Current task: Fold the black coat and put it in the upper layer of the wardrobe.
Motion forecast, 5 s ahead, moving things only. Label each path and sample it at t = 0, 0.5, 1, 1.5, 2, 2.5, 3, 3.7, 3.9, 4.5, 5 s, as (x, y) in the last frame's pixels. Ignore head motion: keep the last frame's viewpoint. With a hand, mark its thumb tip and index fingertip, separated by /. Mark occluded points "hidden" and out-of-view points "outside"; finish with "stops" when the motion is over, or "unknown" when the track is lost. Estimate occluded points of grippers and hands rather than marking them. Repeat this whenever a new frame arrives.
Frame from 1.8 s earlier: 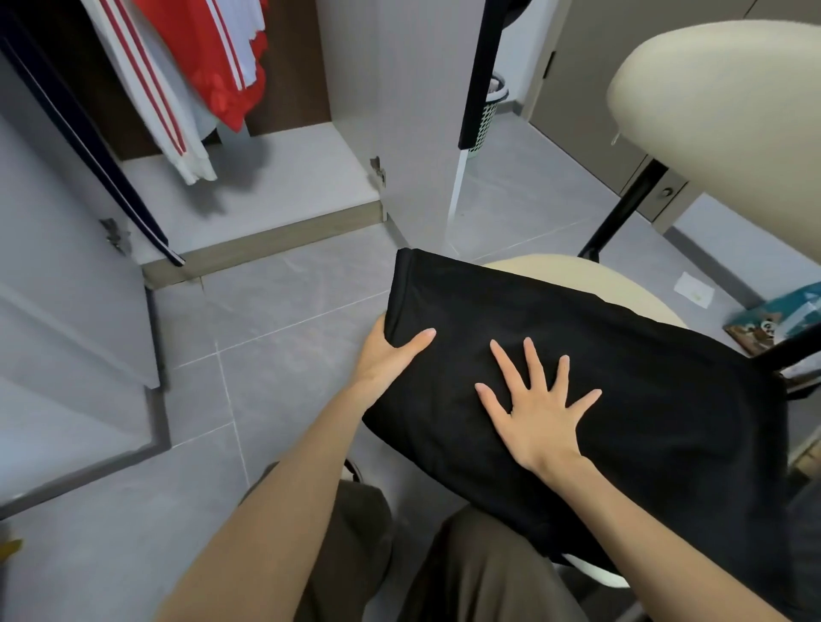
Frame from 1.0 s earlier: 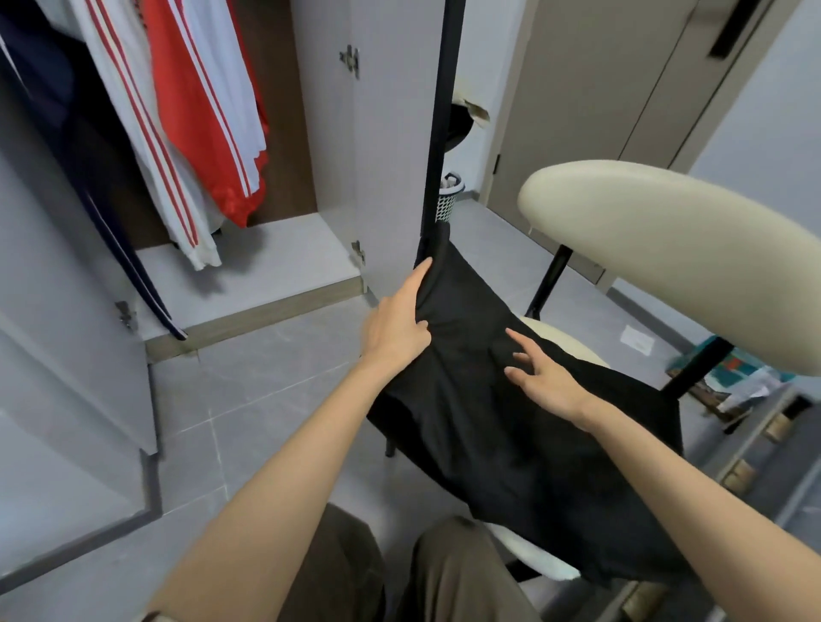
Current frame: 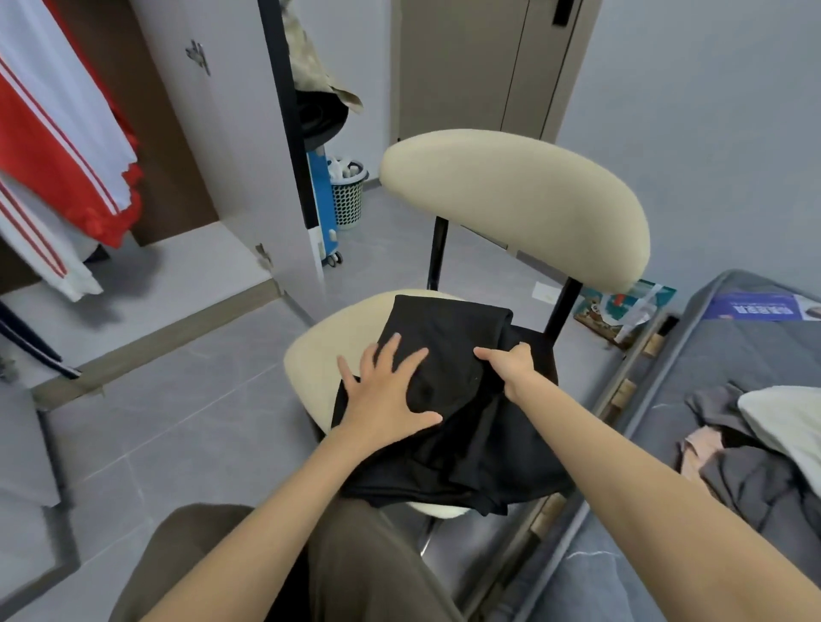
black coat: (455, 398) (446, 404) (376, 379) (448, 381) (469, 397) (465, 407) (460, 408) (457, 412) (455, 421) (442, 511) (420, 436)
left hand: (440, 415)/(424, 344) (365, 424)/(354, 391) (248, 336)/(247, 301) (458, 410)/(478, 395) (528, 462)/(477, 486) (448, 399)/(449, 368) (411, 375)/(384, 346) (429, 385)/(410, 334) (424, 389)/(398, 333) (386, 434)/(371, 371) (375, 410)/(340, 350)
right hand: (472, 349)/(514, 347) (447, 397)/(481, 388) (361, 298)/(383, 262) (495, 335)/(507, 315) (526, 405)/(558, 373) (483, 400)/(483, 367) (501, 406)/(543, 384) (499, 411)/(558, 366) (499, 417)/(549, 366) (524, 434)/(538, 403) (497, 403)/(534, 364)

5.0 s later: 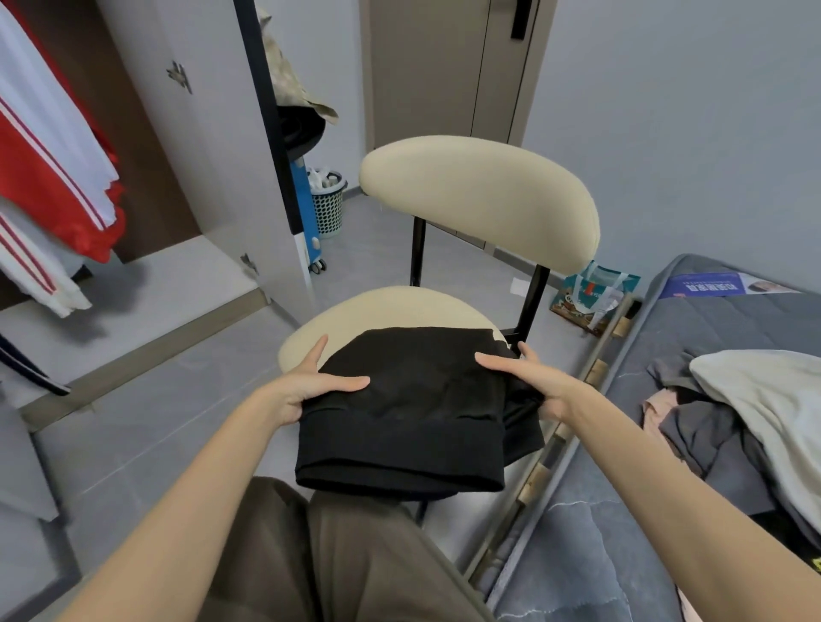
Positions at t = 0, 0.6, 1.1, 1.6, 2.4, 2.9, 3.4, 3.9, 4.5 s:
black coat: (410, 408) (415, 408) (415, 409) (420, 377) (305, 297) (223, 164) outside outside outside
left hand: (369, 384)/(333, 338) (376, 368)/(354, 351) (374, 390)/(330, 347) (360, 398)/(363, 318) (225, 315)/(219, 269) (138, 197)/(125, 161) outside unknown
right hand: (476, 370)/(509, 340) (478, 415)/(483, 350) (472, 409)/(528, 356) (489, 409)/(486, 334) (373, 302)/(371, 267) (297, 171)/(292, 141) outside outside outside

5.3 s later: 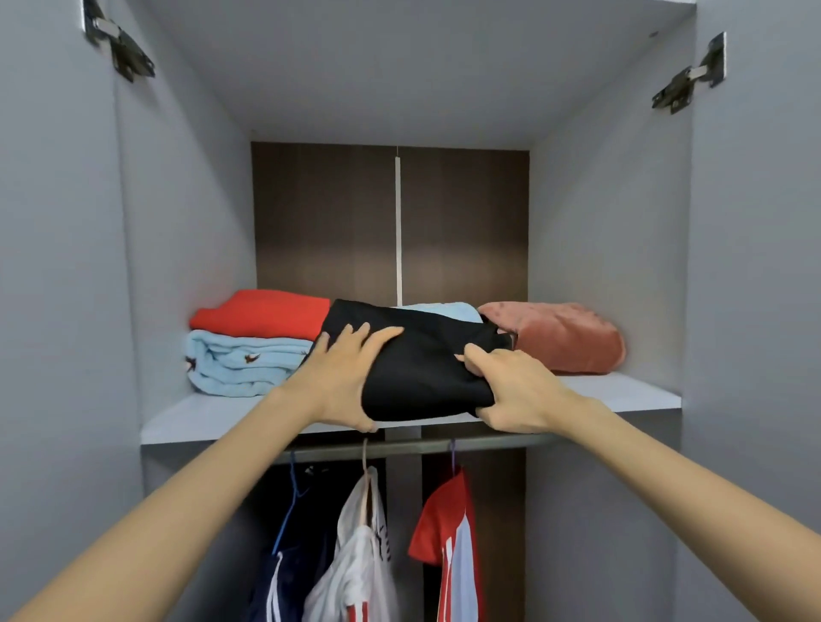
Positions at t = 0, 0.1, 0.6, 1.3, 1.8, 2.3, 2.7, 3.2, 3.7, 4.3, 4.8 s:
black coat: (417, 362) (415, 368) (422, 372) (387, 366) (362, 250) (313, 233) (321, 262) (284, 276) (289, 293) (272, 301) (287, 296)
left hand: (370, 427)/(393, 331) (379, 417)/(412, 328) (358, 404)/(392, 341) (313, 369)/(322, 365) (284, 237)/(315, 240) (253, 228)/(283, 229) (270, 248)/(287, 248) (212, 253)/(222, 257) (244, 276)/(247, 235) (250, 302)/(248, 275) (267, 253)/(267, 254)
right hand: (482, 404)/(483, 376) (475, 410)/(478, 375) (496, 444)/(467, 360) (444, 380)/(426, 338) (410, 265)/(394, 228) (337, 249)/(322, 211) (316, 253)/(314, 221) (260, 257)/(267, 233) (272, 261)/(260, 249) (280, 277)/(277, 289) (283, 244)/(272, 245)

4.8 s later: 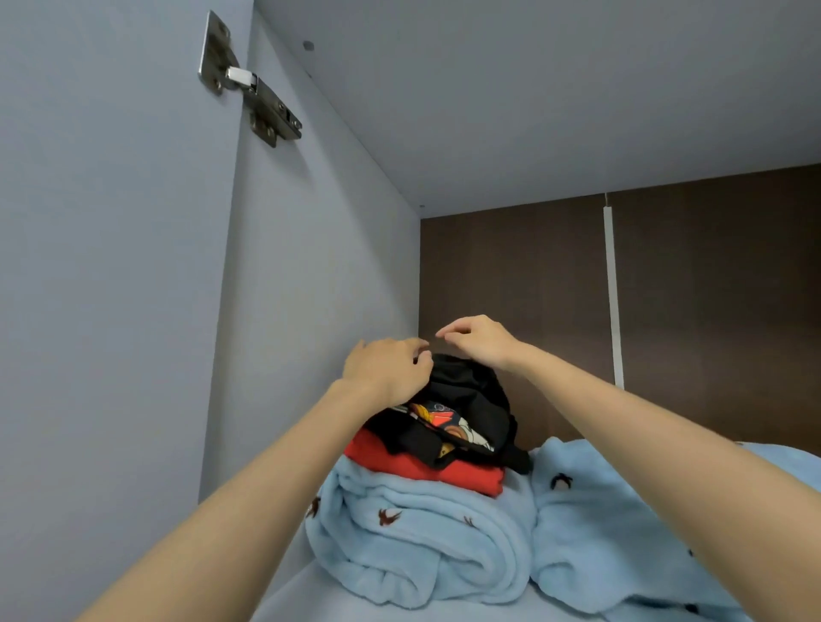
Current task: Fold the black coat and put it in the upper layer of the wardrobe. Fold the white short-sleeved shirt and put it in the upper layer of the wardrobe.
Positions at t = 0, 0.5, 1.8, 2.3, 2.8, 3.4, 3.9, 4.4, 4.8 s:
black coat: (449, 410) (437, 428) (371, 484) (371, 484) hidden hidden hidden hidden hidden
left hand: (424, 350)/(425, 350) (407, 391)/(419, 383) outside unknown
right hand: (447, 334)/(433, 336) (435, 371)/(423, 361) outside unknown

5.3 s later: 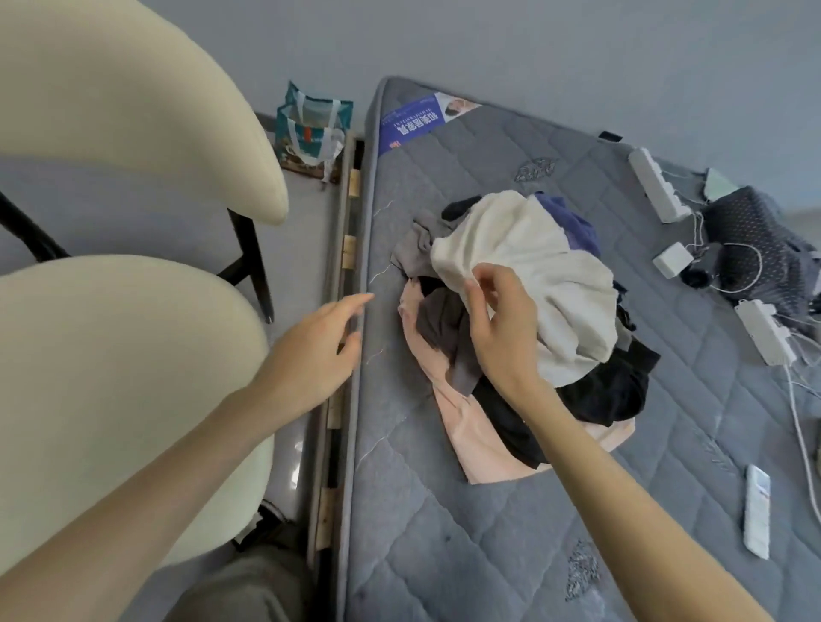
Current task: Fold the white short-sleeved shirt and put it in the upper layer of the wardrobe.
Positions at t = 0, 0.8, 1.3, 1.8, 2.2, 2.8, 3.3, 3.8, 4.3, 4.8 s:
white short-sleeved printed shirt: (532, 282) (96, 525) (159, 439) (140, 450) (175, 453) (147, 475) (133, 563) outside outside (49, 532)
left hand: (356, 328)/(371, 287) (13, 537)/outside outside (109, 495)/(101, 515) (182, 518)/(206, 481) (152, 491)/outside outside unknown
right hand: (473, 279)/(471, 278) outside (222, 447)/(189, 461) (148, 430)/(121, 445) (156, 463)/(186, 453) outside (63, 488)/(19, 402) unknown

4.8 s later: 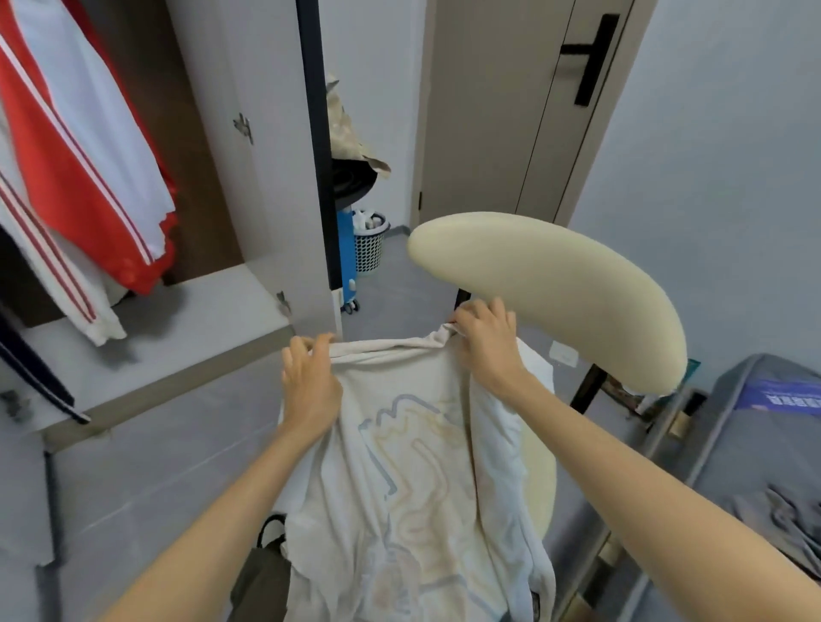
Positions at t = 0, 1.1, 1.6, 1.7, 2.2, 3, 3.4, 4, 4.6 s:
white short-sleeved printed shirt: (417, 481) (422, 495) (420, 498) (420, 497) (428, 499) (429, 484) (424, 447) (424, 476) (430, 474)
left hand: (310, 374)/(327, 333) (442, 503)/(442, 460) (446, 524)/(445, 470) (444, 527)/(444, 470) (443, 520)/(445, 471) (408, 404)/(411, 382) (348, 381)/(353, 368) (418, 450)/(417, 417) (443, 408)/(417, 381)
right hand: (479, 332)/(455, 316) (551, 440)/(549, 443) (519, 494)/(537, 470) (519, 498)/(529, 488) (565, 441)/(572, 423) (500, 398)/(504, 391) (448, 327)/(444, 324) (468, 407)/(471, 417) (469, 405)/(473, 403)

